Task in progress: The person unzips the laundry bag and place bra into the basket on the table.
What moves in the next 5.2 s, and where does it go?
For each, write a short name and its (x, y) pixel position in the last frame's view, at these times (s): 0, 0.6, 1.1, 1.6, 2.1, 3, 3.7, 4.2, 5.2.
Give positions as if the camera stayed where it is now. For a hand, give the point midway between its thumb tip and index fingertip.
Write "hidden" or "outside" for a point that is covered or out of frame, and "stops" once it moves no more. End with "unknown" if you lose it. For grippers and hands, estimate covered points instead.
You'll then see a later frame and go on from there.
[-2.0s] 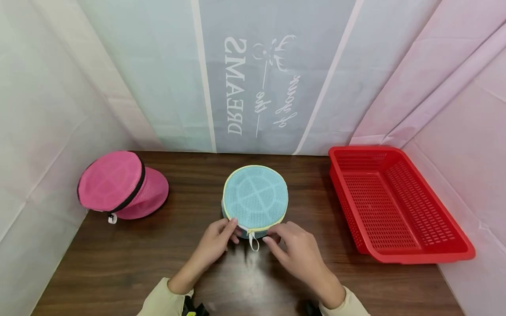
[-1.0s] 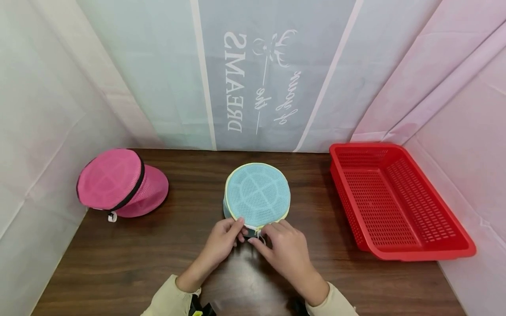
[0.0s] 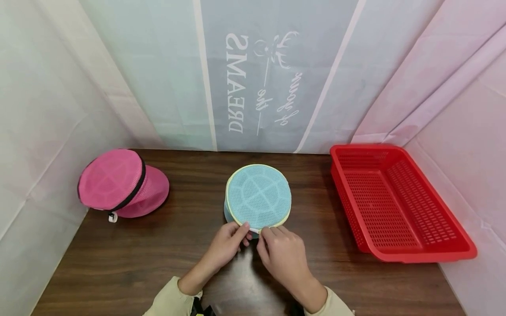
left hand: (253, 232) (253, 232) (254, 233) (254, 234) (249, 234) (245, 234) (244, 235) (245, 234) (236, 222)
right hand: (269, 245) (269, 245) (271, 244) (274, 244) (295, 237) (303, 223) (306, 208) (307, 208) (305, 219)

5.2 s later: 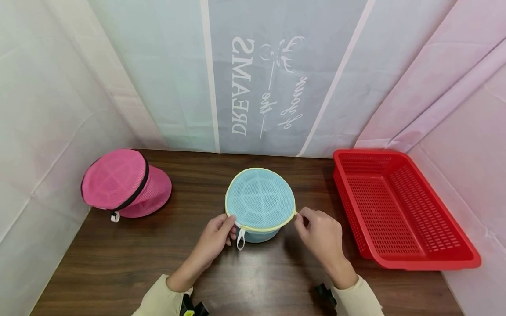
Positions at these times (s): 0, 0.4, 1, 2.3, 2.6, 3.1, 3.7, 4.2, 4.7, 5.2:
left hand: (239, 224) (238, 224) (239, 221) (251, 232) (256, 234) (257, 233) (257, 236) stops
right hand: (308, 223) (305, 225) (300, 230) (288, 238) (285, 242) (277, 245) (272, 246) (271, 245) (271, 243) (274, 242)

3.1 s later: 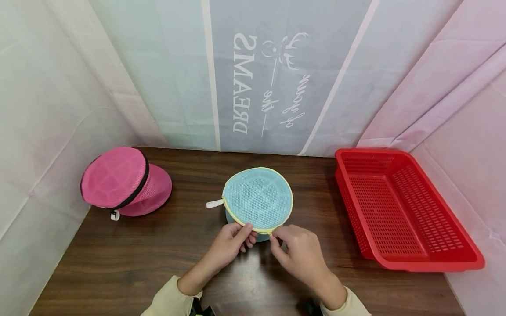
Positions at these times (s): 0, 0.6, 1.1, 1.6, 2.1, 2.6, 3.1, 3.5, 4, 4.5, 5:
left hand: (257, 233) (258, 235) (258, 236) (257, 238) (257, 238) (256, 238) (255, 238) (254, 238) (253, 239) stops
right hand: (278, 245) (273, 246) (272, 245) (272, 243) (275, 242) (284, 240) (297, 234) (301, 230) (307, 222) (306, 211) (306, 204)

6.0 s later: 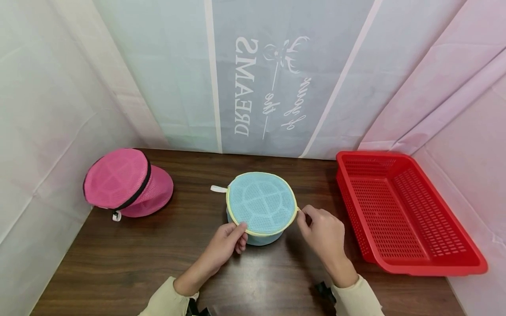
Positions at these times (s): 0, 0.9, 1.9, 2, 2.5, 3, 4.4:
right hand: (308, 218) (304, 228) (294, 238) (293, 240) (286, 242) (277, 244) (271, 245)

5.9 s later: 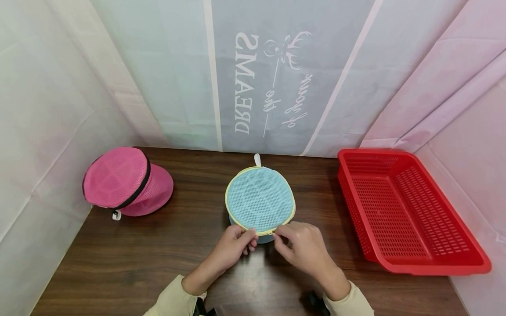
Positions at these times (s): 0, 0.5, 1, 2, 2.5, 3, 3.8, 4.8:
left hand: (260, 239) (260, 240) (260, 240) (259, 241) (258, 240) (258, 239) (252, 230) (258, 235)
right hand: (282, 243) (292, 239) (301, 234) (309, 211) (309, 212) (308, 214) (307, 223) (290, 236)

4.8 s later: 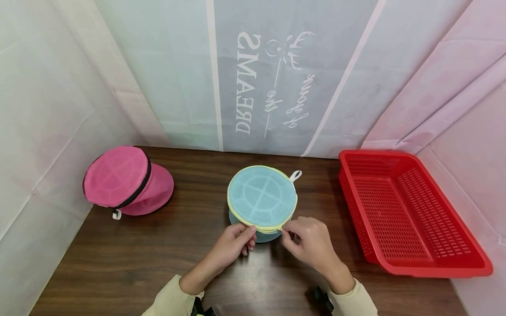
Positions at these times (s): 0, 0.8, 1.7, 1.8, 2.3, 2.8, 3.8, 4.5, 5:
right hand: (291, 238) (277, 243) (276, 242) (276, 242) (279, 241) (287, 238) (304, 229) (308, 220) (309, 217)

